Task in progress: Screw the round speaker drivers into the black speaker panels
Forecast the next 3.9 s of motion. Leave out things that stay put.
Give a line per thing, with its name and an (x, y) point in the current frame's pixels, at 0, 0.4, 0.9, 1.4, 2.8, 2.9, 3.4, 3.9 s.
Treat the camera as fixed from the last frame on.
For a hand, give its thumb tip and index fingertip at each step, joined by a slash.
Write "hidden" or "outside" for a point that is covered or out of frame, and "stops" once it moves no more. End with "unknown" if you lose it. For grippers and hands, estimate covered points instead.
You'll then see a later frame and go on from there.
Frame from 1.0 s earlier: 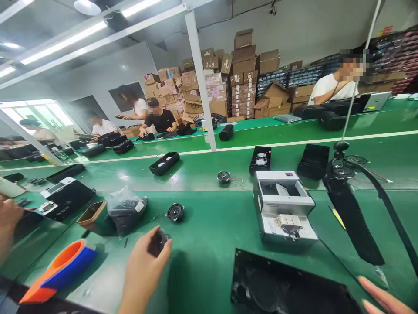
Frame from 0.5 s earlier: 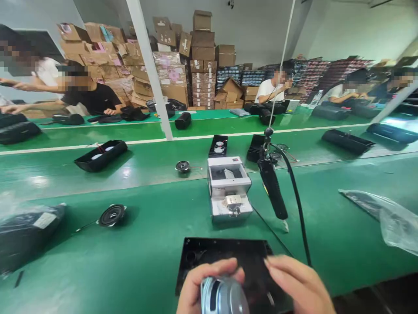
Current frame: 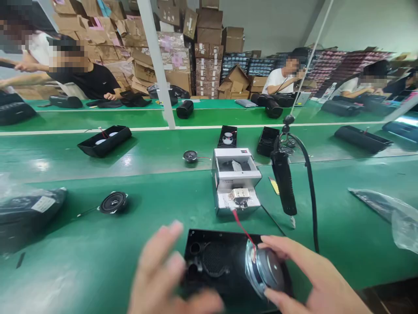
round speaker driver: (266, 269) (251, 262) (247, 262) hidden (246, 262) (245, 263) (243, 264) hidden
round speaker driver: (114, 203) (119, 203) (115, 220) (156, 251) (198, 267) (215, 261) (208, 262) (209, 261)
right hand: (269, 287)/(259, 248) (267, 269)/(242, 261) (268, 267)/(239, 262) (241, 264)/(235, 268) (256, 271)/(240, 261) (255, 271)/(241, 263) (252, 270)/(244, 268) unknown

